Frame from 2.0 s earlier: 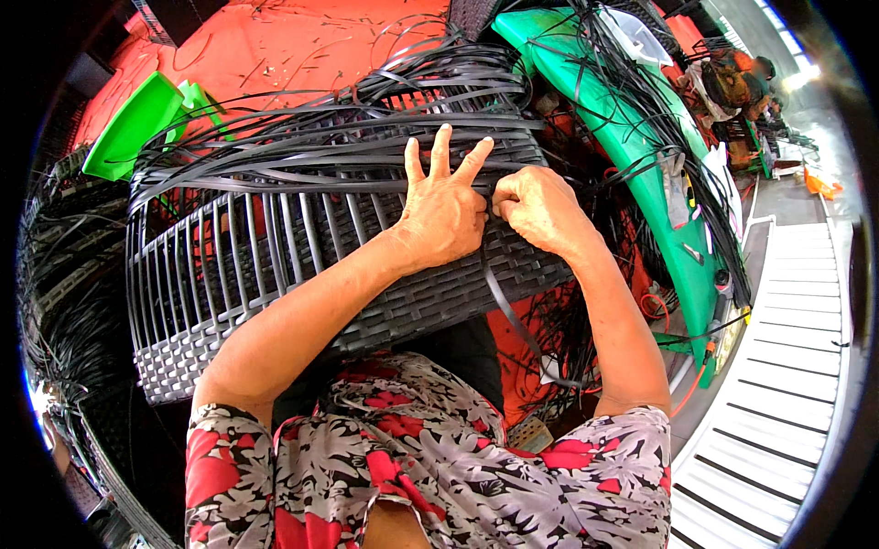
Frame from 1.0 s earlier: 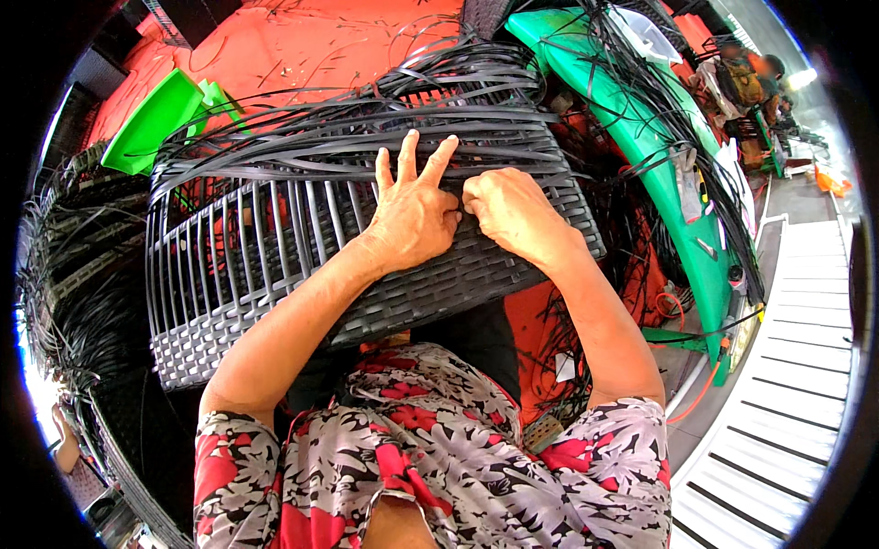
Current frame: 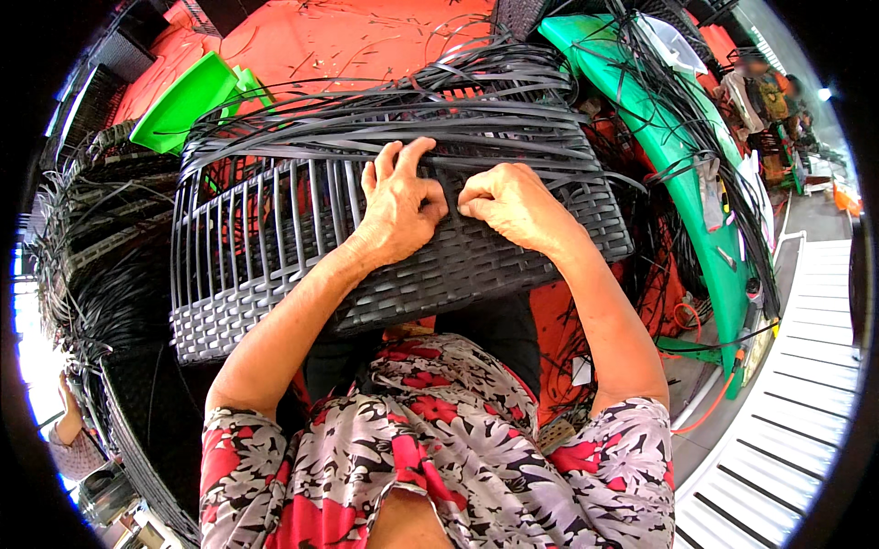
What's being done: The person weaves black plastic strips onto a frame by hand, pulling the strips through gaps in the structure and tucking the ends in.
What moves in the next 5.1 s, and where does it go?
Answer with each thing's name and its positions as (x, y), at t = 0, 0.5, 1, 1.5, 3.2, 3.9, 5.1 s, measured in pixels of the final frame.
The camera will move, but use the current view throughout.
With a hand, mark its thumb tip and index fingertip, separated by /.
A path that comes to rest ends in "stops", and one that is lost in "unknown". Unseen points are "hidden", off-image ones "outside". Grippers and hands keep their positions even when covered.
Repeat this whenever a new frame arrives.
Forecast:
black plastic weaving strip: (577, 180) (575, 182) (578, 189) (536, 204) (473, 212) (429, 206) (329, 226)
left hand: (436, 210)/(439, 204) (392, 226)/(393, 217) (382, 198)/(382, 198) (353, 235)/(362, 218) (312, 235)/(308, 231) (292, 253)/(298, 244) (219, 251)/(217, 247)
right hand: (472, 207)/(469, 202) (441, 208)/(442, 202) (407, 203)/(399, 189) (403, 220)/(405, 217) (334, 221)/(332, 212) (306, 247)/(309, 241) (234, 257)/(232, 249)

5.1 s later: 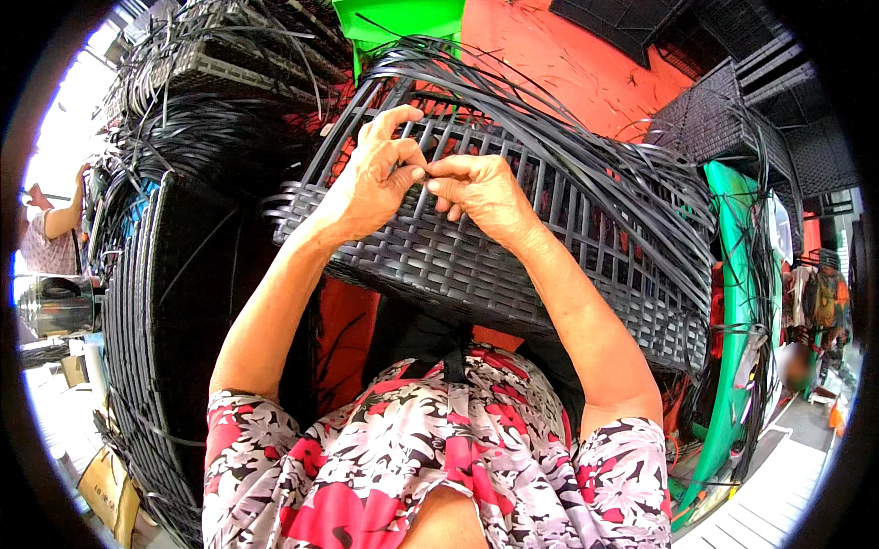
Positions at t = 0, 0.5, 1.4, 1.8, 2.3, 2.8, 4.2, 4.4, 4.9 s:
black plastic weaving strip: (547, 229) (536, 227) (498, 211) (482, 204) (466, 199) (425, 175) (402, 174) (490, 223) (533, 228)
left hand: (414, 170)/(417, 165) (390, 200)/(402, 191) (359, 191)/(366, 181) (321, 144)/(323, 139) (332, 176)/(336, 174) (284, 136)/(290, 142) (267, 148)/(272, 155) (241, 157)/(251, 157) (266, 150)/(273, 151)
right hand: (432, 188)/(427, 178) (417, 197)/(420, 193) (373, 183)/(379, 178) (349, 158)/(349, 156) (346, 172)/(347, 171) (315, 153)/(316, 157) (305, 143)/(315, 132) (636, 168)/(626, 160) (681, 317)/(684, 303)

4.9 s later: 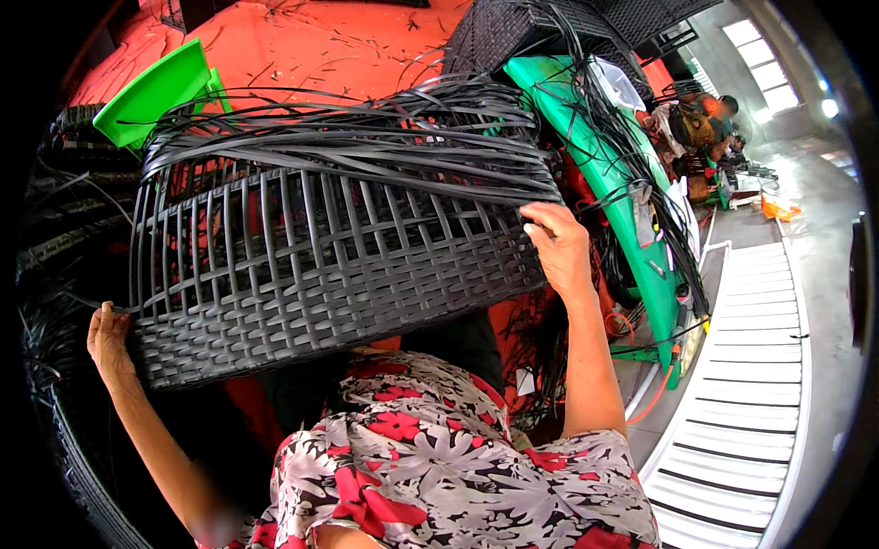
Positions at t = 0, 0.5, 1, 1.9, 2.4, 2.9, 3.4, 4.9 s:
black plastic weaving strip: (330, 237) (324, 238) (319, 237) (320, 238) (301, 246) (307, 243) (315, 249) (302, 260)
left hand: (103, 304)/(109, 301) (98, 309)/(106, 303) (92, 321)/(100, 314) (91, 347)/(95, 337) (92, 344)/(97, 336) (91, 345)/(95, 336) (89, 352)/(94, 348) (489, 284)/(494, 244)
right hand: (534, 227)/(530, 213) (538, 218)/(545, 207) (528, 214)/(526, 205) (506, 213)/(504, 202) (453, 212)/(446, 201) (462, 210)/(462, 209) (502, 239)/(502, 230) (560, 232)/(563, 219)

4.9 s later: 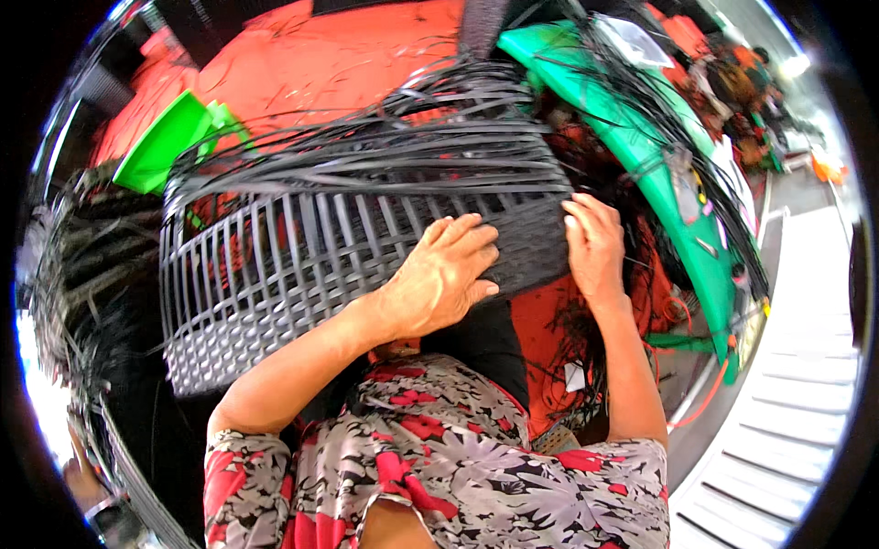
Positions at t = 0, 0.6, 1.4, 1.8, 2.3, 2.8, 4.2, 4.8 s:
black plastic weaving strip: hidden hidden hidden (494, 195) (386, 115) (530, 264) (576, 195) (536, 137)
left hand: (482, 288)/(485, 244) (379, 357)/(346, 280) (280, 295)/(276, 277) (473, 211)/(474, 200) (288, 204)/(286, 222) (396, 302)/(386, 306) (499, 223)/(507, 203) (508, 199)/(508, 192)
right hand: (573, 221)/(574, 205) (456, 264)/(451, 229) (543, 197)/(545, 184) (510, 211)/(513, 199) (628, 128)/(635, 95) (675, 260)/(676, 245) (584, 214)/(590, 219) (550, 192)/(553, 197)

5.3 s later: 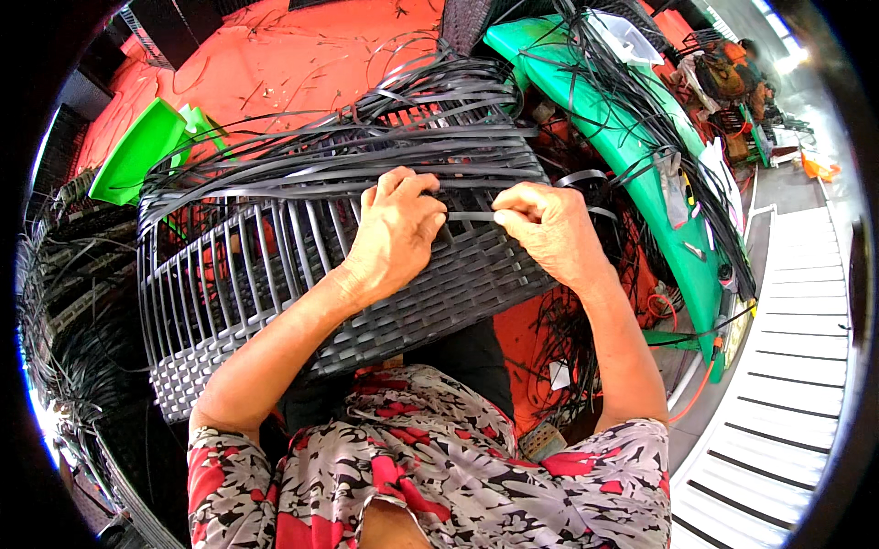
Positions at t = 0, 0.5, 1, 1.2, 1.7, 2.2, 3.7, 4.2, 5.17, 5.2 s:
black plastic weaving strip: (577, 177) (567, 173) (571, 166) (568, 167) (557, 171) (535, 210) (473, 226) (461, 222) (416, 239) (415, 239)
left hand: (439, 229)/(443, 221) (451, 232)/(455, 216) (444, 189)/(438, 187) (403, 206)/(399, 203) (408, 227)/(407, 224) (365, 253)/(365, 244) (282, 272)/(282, 259) (307, 265)/(299, 262) (273, 295)/(277, 281) (274, 296)/(277, 282)
right hand: (498, 222)/(499, 219) (481, 218)/(479, 214) (470, 198)/(462, 190) (450, 214)/(446, 216) (437, 217)/(431, 209) (404, 242)/(405, 233) (319, 264)/(319, 247) (327, 272)/(327, 259) (289, 289)/(287, 280) (287, 290)/(286, 282)

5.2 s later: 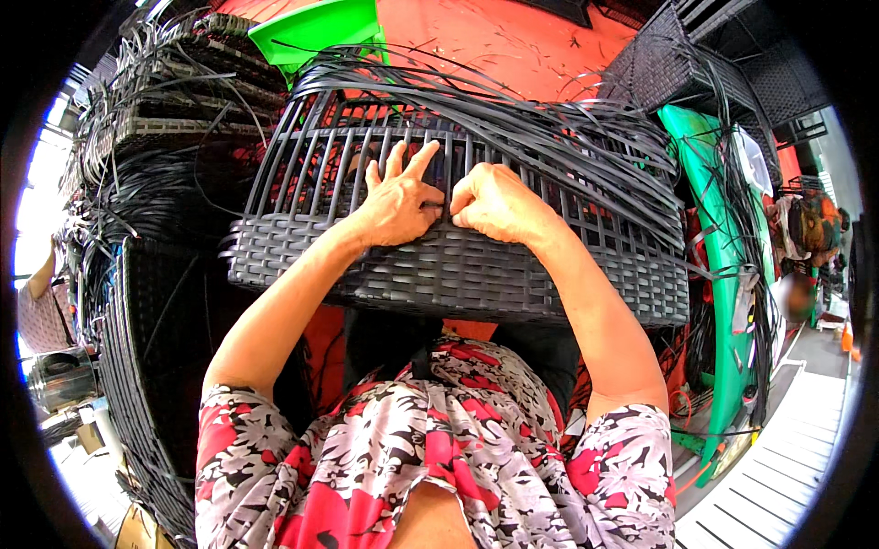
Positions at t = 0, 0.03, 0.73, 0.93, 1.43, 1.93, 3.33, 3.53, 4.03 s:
black plastic weaving strip: (591, 236) (590, 236) (570, 223) (559, 220) (533, 214) (507, 213) (439, 198) (436, 197) (400, 196)
left hand: (429, 218)/(436, 208) (430, 219)/(436, 209) (436, 215)/(440, 205) (423, 182)/(426, 173) (391, 218)/(400, 207) (344, 194)/(355, 180) (290, 176)/(294, 170) (280, 200)/(291, 188) (262, 178)/(265, 173)
right hand: (464, 219)/(461, 211) (461, 219)/(458, 212) (461, 202)/(461, 191) (441, 185)/(433, 175) (415, 205)/(418, 202) (379, 197)/(389, 191) (307, 183)/(309, 183) (305, 196)/(311, 191) (274, 180)/(273, 177)

